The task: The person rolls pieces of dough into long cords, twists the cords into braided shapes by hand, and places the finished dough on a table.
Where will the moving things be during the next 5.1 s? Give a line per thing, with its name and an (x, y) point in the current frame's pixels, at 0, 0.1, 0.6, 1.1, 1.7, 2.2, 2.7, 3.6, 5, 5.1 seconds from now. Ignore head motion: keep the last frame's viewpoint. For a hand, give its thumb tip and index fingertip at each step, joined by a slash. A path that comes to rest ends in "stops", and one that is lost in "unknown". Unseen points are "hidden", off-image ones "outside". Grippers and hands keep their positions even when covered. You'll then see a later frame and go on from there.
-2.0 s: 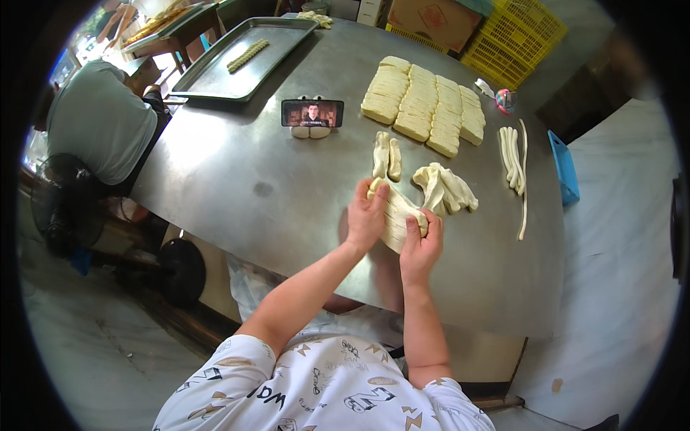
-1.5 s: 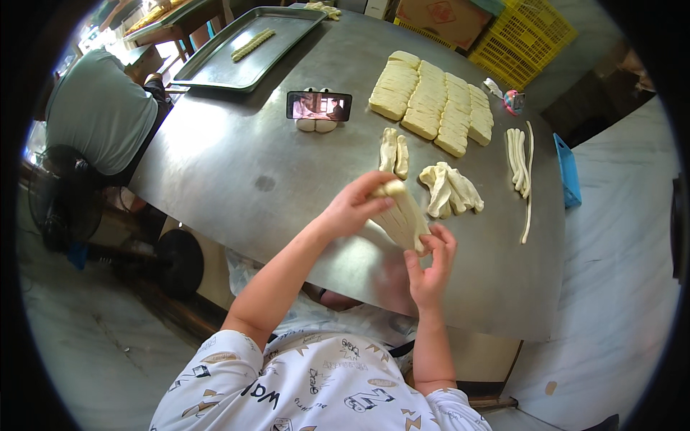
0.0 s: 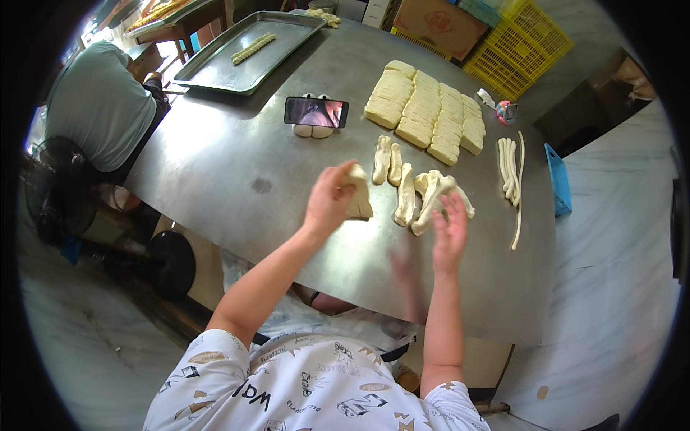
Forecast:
pale dough piece: (358, 192) (397, 198) (356, 181) (415, 151) stops
pale dough length: (472, 142) (472, 142) (472, 142) (472, 142) (472, 142) (469, 140) (477, 171) (384, 234) (414, 238) (441, 247)
short dough strip: hidden hidden (445, 230) (439, 213) stops
left hand: (352, 190)/(353, 160) (380, 204)/(390, 174) (358, 165)/(353, 158) (390, 167)/(382, 140) (391, 184)/(384, 150) (391, 184)/(382, 150) (393, 176)/(383, 146) (378, 196)/(376, 196) (387, 217)/(393, 201) (357, 196)/(360, 179)
right hand: (436, 213)/(452, 194) (404, 216)/(418, 189) (475, 226)/(478, 222) (460, 187)/(465, 183) (475, 133)/(476, 146) (467, 129)/(476, 131) (476, 169)/(484, 160) (397, 245)/(408, 238) (443, 240)/(450, 231) (467, 256)/(473, 251)

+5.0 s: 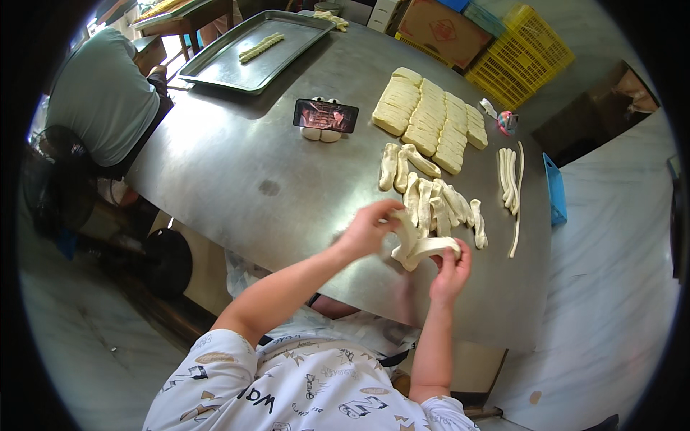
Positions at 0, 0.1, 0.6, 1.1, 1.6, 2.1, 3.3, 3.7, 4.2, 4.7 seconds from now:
pale dough length: (420, 246) (444, 255) (394, 257) (379, 271) (378, 263) (369, 273) (375, 252) (372, 246) (355, 256) (359, 239)
left hand: (393, 224)/(401, 208) (365, 202)/(368, 186) (423, 202)/(426, 176) (359, 278)/(372, 258) (326, 252)/(347, 238) (361, 276)/(368, 247) (322, 228)/(326, 199) (360, 228)/(369, 198) (307, 226)/(307, 198) (279, 182)/(270, 154)
right hand: (447, 248)/(453, 239) (469, 264)/(473, 259) (416, 250)/(430, 253) (386, 282)/(392, 268) (412, 288)/(412, 275) (365, 286)/(378, 261) (442, 283)/(458, 266) (376, 241)/(390, 215) (361, 274)/(367, 248) (433, 269)/(447, 251)

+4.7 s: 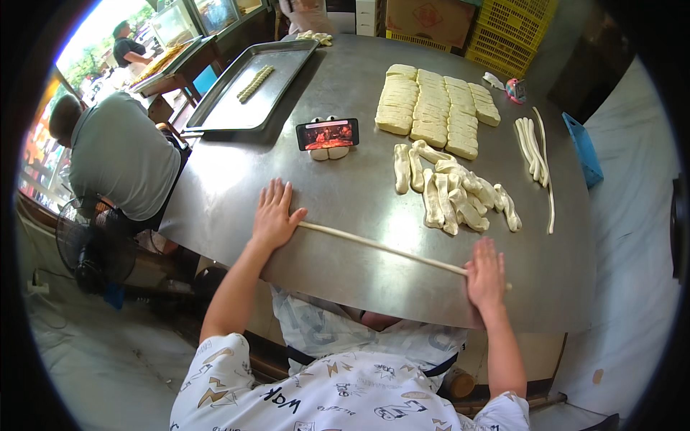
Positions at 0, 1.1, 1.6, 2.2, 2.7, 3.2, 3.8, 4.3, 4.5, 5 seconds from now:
pale dough length: (386, 248) (395, 233) (399, 281) (382, 259) (403, 268) (408, 259) (400, 276) (410, 268) (403, 242) (406, 263)
left hand: (300, 207)/(287, 183) (289, 204)/(276, 179) (278, 242)/(277, 250) (335, 235)/(355, 211) (337, 247)/(349, 242) (377, 235)/(368, 212) (343, 277)/(346, 244) (353, 265)/(344, 229) (366, 242)/(359, 204) (369, 277)/(367, 239)
right hand: (469, 263)/(480, 242) (501, 265)/(516, 248) (511, 278)/(510, 283) (429, 289)/(425, 272) (468, 260)/(471, 257) (448, 269)/(449, 251) (455, 301)/(458, 296) (470, 283)/(469, 275) (452, 261)/(456, 249) (458, 288)/(461, 284)

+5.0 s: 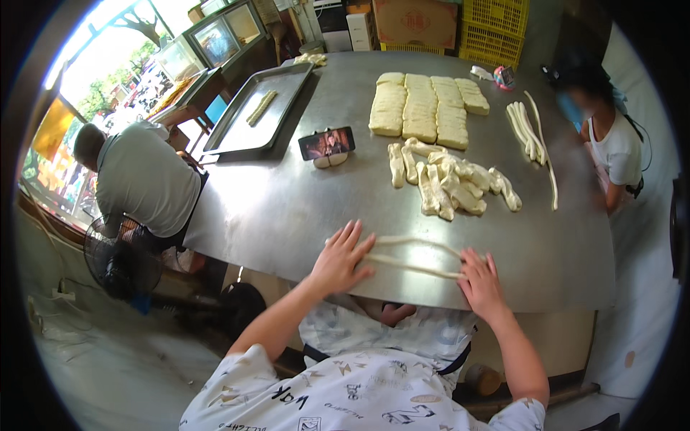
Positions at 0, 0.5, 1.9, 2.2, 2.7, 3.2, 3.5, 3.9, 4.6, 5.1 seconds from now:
pale dough length: (405, 252) (405, 258) (414, 253) (413, 237) (418, 259) (411, 253) (413, 262) (414, 263) (415, 262) (413, 238)
left hand: (371, 269)/(365, 234) (382, 268)/(369, 233) (411, 270)/(407, 232) (422, 237)/(410, 200) (420, 288)/(419, 248) (431, 267)/(421, 229) (434, 285)/(432, 244) (433, 291)/(434, 250) (444, 300)/(450, 257) (468, 252)/(458, 212)
right hand: (462, 272)/(464, 268) (477, 266)/(478, 261) (468, 267)/(467, 253) (465, 237)/(467, 223) (471, 277)/(476, 273) (478, 254)/(482, 254) (479, 261)/(483, 256) (475, 276)/(480, 270) (478, 287)/(482, 285) (483, 242)/(488, 233)

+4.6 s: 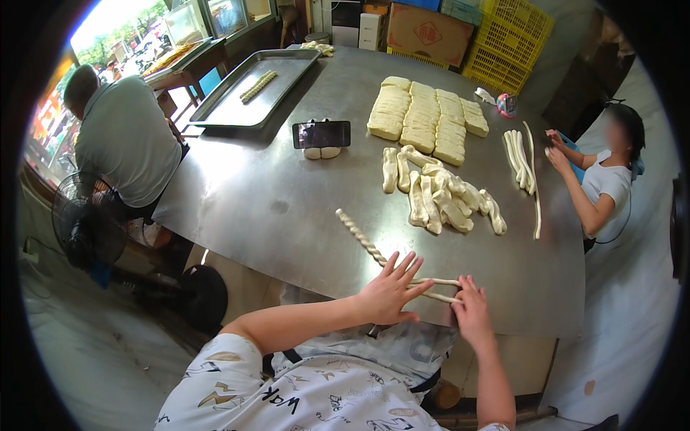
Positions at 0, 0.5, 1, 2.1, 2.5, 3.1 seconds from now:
pale dough length: (394, 270) (395, 246) (398, 253) (400, 254) (398, 256) (400, 245)
left hand: (420, 312)/(431, 270) (449, 268)/(446, 226) (438, 306)/(448, 266) (446, 314)/(453, 272) (446, 319)/(454, 278) (456, 310)/(466, 270)
right hand: (454, 303)/(457, 301) (464, 259)/(469, 251) (457, 285)/(461, 280) (462, 293)/(465, 288) (464, 297)/(468, 292) (464, 292)/(468, 286)

